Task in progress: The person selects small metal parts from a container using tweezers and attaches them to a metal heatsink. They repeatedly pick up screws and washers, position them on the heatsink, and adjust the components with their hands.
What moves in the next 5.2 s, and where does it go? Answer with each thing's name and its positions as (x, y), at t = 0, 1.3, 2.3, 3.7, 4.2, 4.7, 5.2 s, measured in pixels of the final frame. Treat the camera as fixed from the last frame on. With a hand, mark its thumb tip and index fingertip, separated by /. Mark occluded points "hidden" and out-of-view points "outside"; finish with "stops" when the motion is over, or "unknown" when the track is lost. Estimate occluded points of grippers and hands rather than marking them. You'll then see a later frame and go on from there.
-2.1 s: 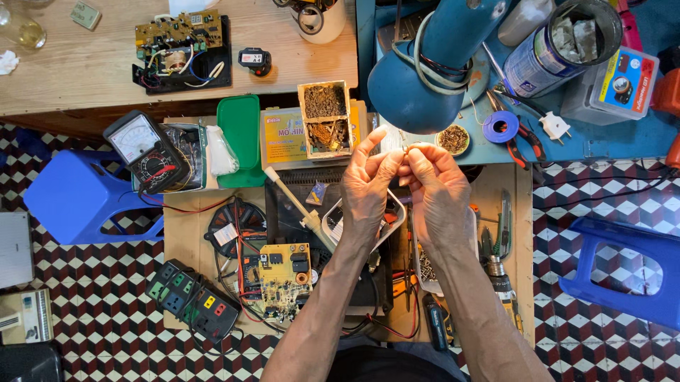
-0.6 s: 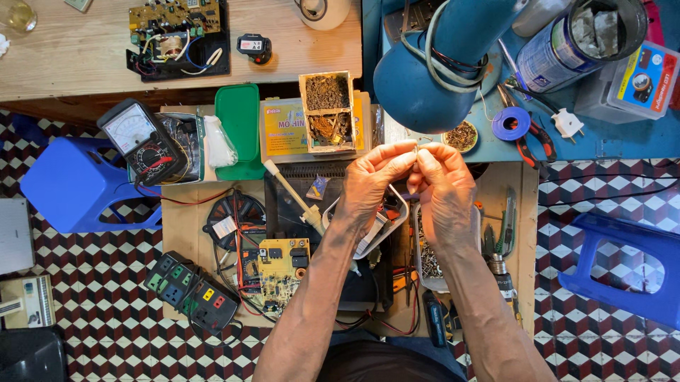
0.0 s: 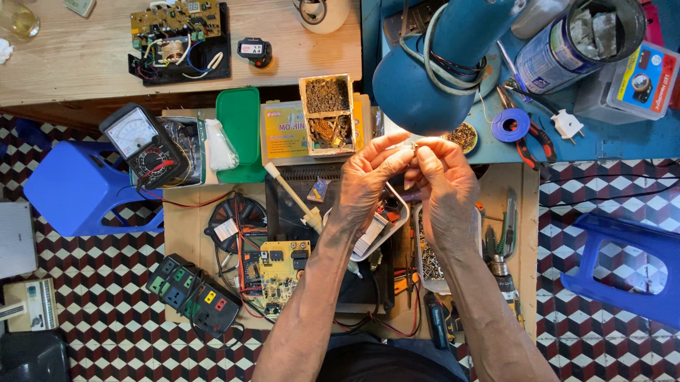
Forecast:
right hand: (425, 154)/(421, 146) (427, 153)/(423, 135) (416, 151)/(412, 145) (412, 157)/(421, 147) (417, 162)/(422, 151) (416, 162)/(418, 155) (412, 159)/(413, 155)

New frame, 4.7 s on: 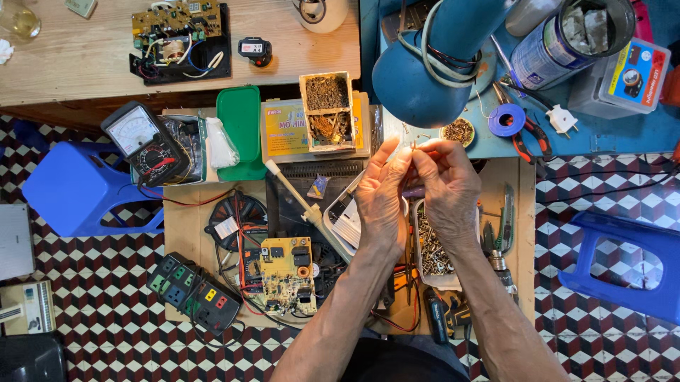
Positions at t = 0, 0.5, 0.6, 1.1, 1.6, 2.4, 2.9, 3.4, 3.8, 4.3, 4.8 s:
silver finned heatsink: (352, 224) (352, 224) (352, 224) (352, 224) (352, 224) (352, 224) (356, 228) (365, 225) (373, 251) (378, 333) (340, 278)
small metal screw: (412, 145) (408, 145) (408, 145) (408, 155) (409, 178) (399, 245) (403, 154) (414, 222) (433, 263) (442, 303) (414, 253)
left hand: (400, 159)/(397, 140) (397, 157)/(395, 140) (397, 157)/(393, 139) (400, 164)/(393, 145) (386, 184)/(379, 168) (390, 249)/(393, 237) (372, 251)/(345, 215) (369, 226)/(358, 206) (369, 251)/(363, 225) (374, 327)/(370, 282) (344, 277)/(345, 243)
right hand: (417, 155)/(419, 150) (413, 154)/(414, 150) (411, 154)/(413, 149) (412, 161)/(411, 155) (415, 179)/(413, 178) (407, 243)/(403, 240) (410, 153)/(409, 157) (422, 220)/(418, 220) (456, 263)/(453, 259) (466, 304)/(461, 300) (429, 260)/(427, 250)

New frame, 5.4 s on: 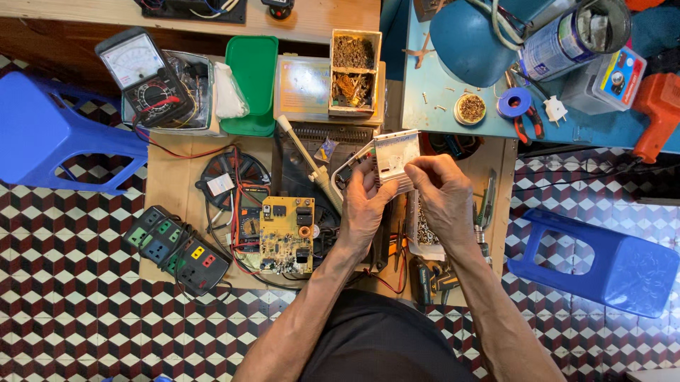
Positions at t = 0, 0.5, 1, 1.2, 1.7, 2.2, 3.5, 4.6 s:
silver finned heatsink: (396, 160) (380, 175) (374, 158) (376, 152) (380, 156) (385, 158) (396, 186) (407, 193)
small metal screw: (406, 166) (432, 103) hidden hidden hidden hidden hidden hidden
second small metal screw: hidden hidden hidden hidden hidden (448, 132) (394, 187) (404, 190)
left hand: (394, 182)/(381, 158) (378, 194)/(365, 175) (371, 183)/(366, 168) (373, 175)/(368, 160) (376, 180)/(369, 165) (374, 177)/(370, 159) (393, 206)/(381, 182) (397, 206)/(389, 181)
right hand: (408, 168)/(410, 166) (434, 104)/(438, 104) (433, 80)/(436, 87) (431, 80)/(434, 88) (437, 75)/(437, 82) (456, 131)/(453, 129) (399, 189)/(400, 189) (407, 192)/(406, 191)

